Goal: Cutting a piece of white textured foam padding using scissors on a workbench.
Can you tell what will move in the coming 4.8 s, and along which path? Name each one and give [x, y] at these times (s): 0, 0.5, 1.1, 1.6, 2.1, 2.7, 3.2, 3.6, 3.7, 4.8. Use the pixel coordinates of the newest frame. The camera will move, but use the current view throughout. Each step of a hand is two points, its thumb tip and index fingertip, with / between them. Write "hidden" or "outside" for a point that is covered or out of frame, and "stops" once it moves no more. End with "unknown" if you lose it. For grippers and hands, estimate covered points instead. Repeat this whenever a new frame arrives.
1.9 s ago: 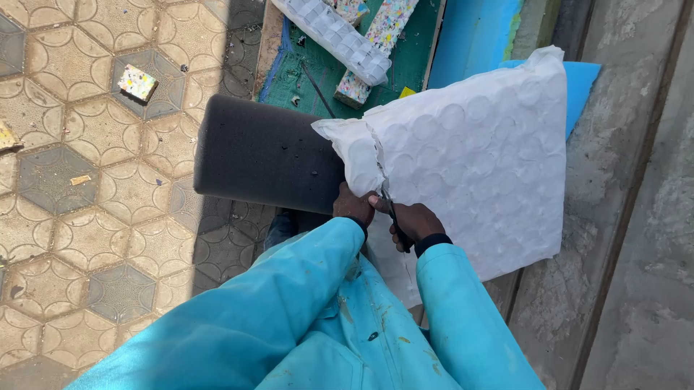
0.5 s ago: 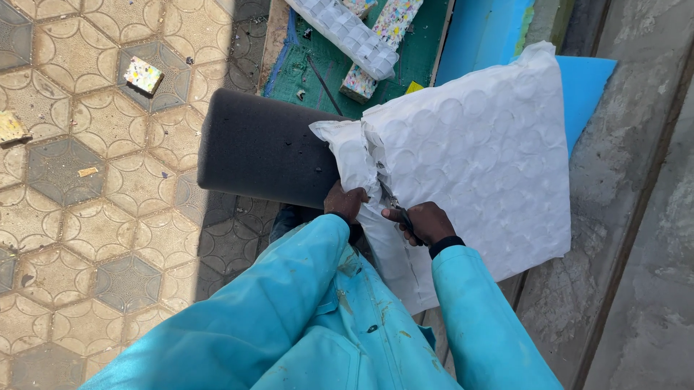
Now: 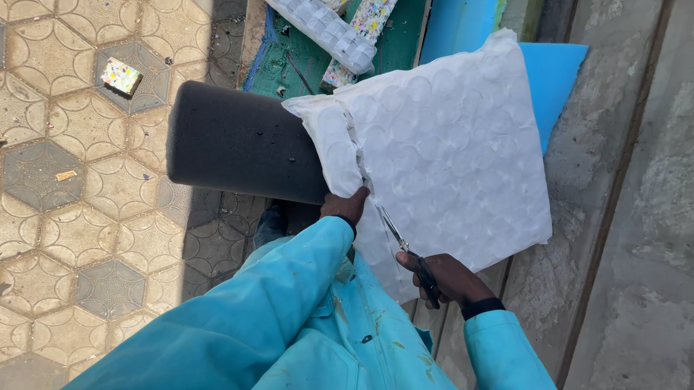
white textured foam pad: [434, 163] [443, 153] [441, 156] [441, 156] [436, 158] [439, 156] [413, 147] [423, 146] [421, 148] [424, 140]
black-handled scissors: [408, 251] [386, 221] [382, 239] [379, 207] [379, 224] [373, 205] [366, 196] [376, 229] [376, 229] [363, 209]
left hand: [367, 185]/[335, 198] [366, 195]/[347, 196] [356, 198]/[344, 201] [361, 195]/[349, 201] [357, 194]/[347, 199] [352, 199]/[341, 200] [328, 127]/[302, 128] [358, 159]/[304, 147] [355, 165]/[316, 172] [347, 174]/[324, 172]
right hand: [396, 254]/[416, 287] [370, 220]/[392, 252] [362, 240]/[384, 275] [363, 206]/[381, 232] [357, 220]/[382, 251] [358, 203]/[374, 227] [355, 212]/[373, 233] [365, 232]/[378, 264] [368, 231]/[375, 265] [349, 212]/[366, 237]

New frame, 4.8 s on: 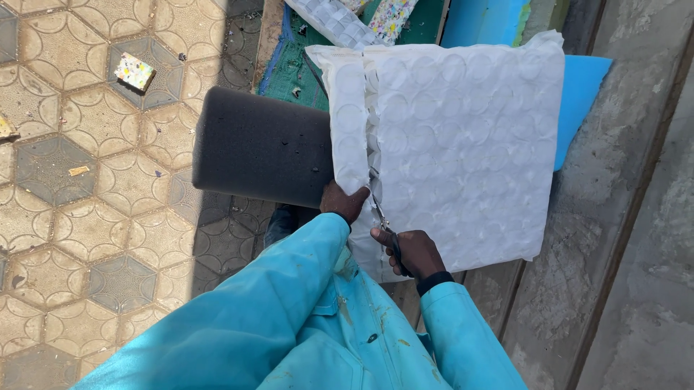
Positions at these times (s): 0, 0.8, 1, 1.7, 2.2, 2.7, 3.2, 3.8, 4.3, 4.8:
black-handled scissors: [386, 227] [384, 214] [384, 221] [385, 215] [401, 266] [385, 239] [386, 262] [375, 236] [380, 244] [379, 242]
left hand: [367, 188]/[342, 184] [367, 186]/[342, 186] [361, 186]/[345, 185] [362, 186]/[344, 184] [361, 191]/[338, 178] [371, 195]/[335, 186] [366, 212]/[344, 210] [366, 218]/[345, 213] [362, 218]/[346, 210] [362, 219]/[350, 210]
right hand: [372, 231]/[388, 255] [367, 202]/[375, 236] [369, 217]/[380, 243] [369, 206]/[383, 235] [391, 258]/[406, 298] [375, 239]/[391, 271] [372, 260]/[387, 297] [357, 229]/[372, 262] [367, 248]/[381, 270] [358, 235]/[376, 268]

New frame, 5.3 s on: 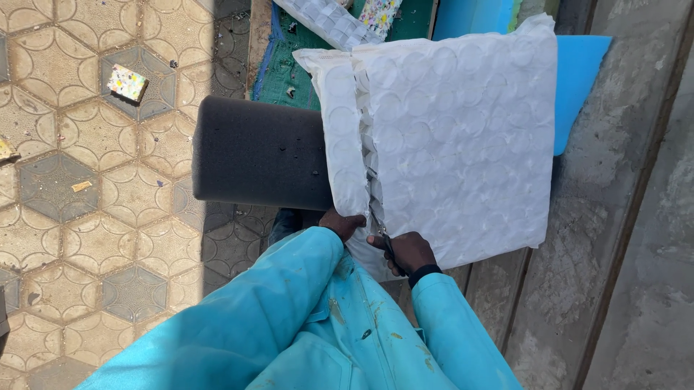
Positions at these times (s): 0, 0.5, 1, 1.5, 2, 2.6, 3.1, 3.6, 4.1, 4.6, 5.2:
black-handled scissors: [384, 235] [384, 245] [386, 240] [408, 298] [406, 300] [390, 285] [389, 289] [389, 277] [387, 274] [388, 268] [409, 308]
left hand: [364, 217]/[352, 209] [364, 215]/[351, 206] [366, 216]/[349, 209] [364, 216]/[341, 205] [360, 219]/[339, 203] [376, 234]/[345, 229] [367, 241]/[345, 232] [370, 237]/[346, 231] [371, 236]/[346, 230] [368, 236]/[347, 230] [372, 236]/[335, 228]
right hand: [370, 240]/[386, 259] [366, 245]/[382, 274] [371, 247]/[386, 265] [401, 304]/[421, 338] [392, 305]/[418, 340] [372, 282]/[387, 310] [388, 306]/[400, 324] [378, 276]/[394, 298] [369, 269]/[387, 300] [375, 258]/[382, 285] [391, 321]/[425, 346]

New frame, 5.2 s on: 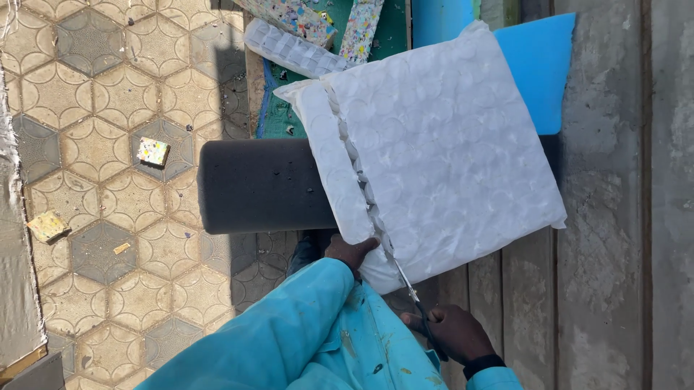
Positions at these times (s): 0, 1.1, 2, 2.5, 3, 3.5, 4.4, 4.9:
black-handled scissors: [416, 300] [433, 344] [425, 317] [419, 311] [417, 307] [414, 306] [405, 294] [410, 292]
left hand: [377, 240]/[343, 240] [387, 257]/[364, 252] [389, 255]/[358, 259] [389, 256]/[358, 259] [383, 258]/[360, 254] [385, 258]/[363, 253] [390, 265]/[364, 261] [389, 263]/[367, 258]
right hand: [400, 315]/[439, 336] [422, 354]/[460, 369] [415, 317]/[436, 353] [406, 316]/[427, 344] [417, 318]/[425, 339] [406, 314]/[417, 340] [389, 293]/[408, 322] [397, 299]/[415, 316]

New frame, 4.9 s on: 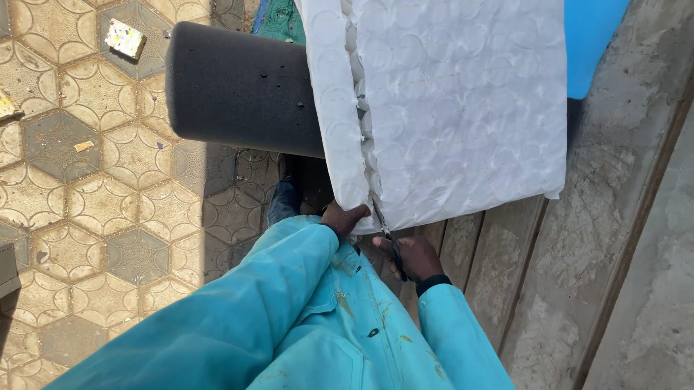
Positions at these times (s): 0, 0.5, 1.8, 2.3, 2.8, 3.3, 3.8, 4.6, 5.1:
white textured foam pad: [438, 95] [435, 101] [408, 107] [421, 113] [437, 111] [446, 112] [447, 108] [447, 101] [441, 102]
black-handled scissors: [388, 236] [395, 275] [394, 251] [385, 274] [382, 240] [385, 243] [378, 222] [371, 202] [391, 262]
left hand: [372, 206]/[348, 199] [366, 212]/[346, 195] [364, 202]/[335, 197] [352, 203]/[331, 204] [358, 201]/[339, 202] [358, 206]/[338, 202] [347, 206]/[343, 211] [335, 198]/[326, 195] [356, 202]/[324, 155]
right hand: [373, 241]/[389, 261] [382, 273]/[408, 311] [380, 258]/[396, 285] [371, 290]/[388, 308] [370, 256]/[382, 275] [372, 260]/[380, 275] [367, 233]/[379, 249] [359, 218]/[372, 233] [399, 283]/[398, 286]

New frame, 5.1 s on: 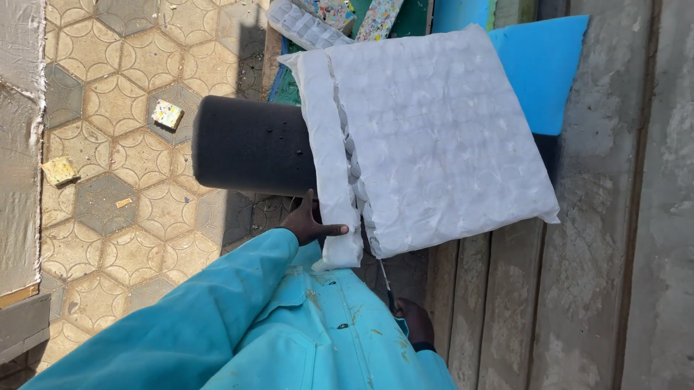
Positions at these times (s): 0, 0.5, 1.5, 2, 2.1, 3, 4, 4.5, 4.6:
white textured foam pad: [412, 141] [417, 148] [345, 162] [339, 161] [343, 164] [329, 163] [328, 156] [332, 151] [332, 148]
black-handled scissors: [389, 292] [535, 308] [499, 166] [491, 184] [495, 183] [458, 196] [439, 303] [421, 268] [420, 264]
left hand: [344, 228]/[319, 192] [348, 149]/[329, 147] [481, 144]/[424, 117] [427, 184]/[402, 152] [414, 203]/[400, 159] [377, 259]/[396, 183] [383, 249]/[405, 218] [379, 263]/[397, 230] [390, 261]/[399, 225]
right hand: [398, 313]/[397, 316] [490, 303]/[493, 324] [469, 177]/[467, 183] [471, 185]/[460, 196] [466, 206]/[476, 176] [436, 218]/[450, 221] [433, 324]/[431, 337] [409, 273]/[406, 297] [409, 268]/[406, 293]

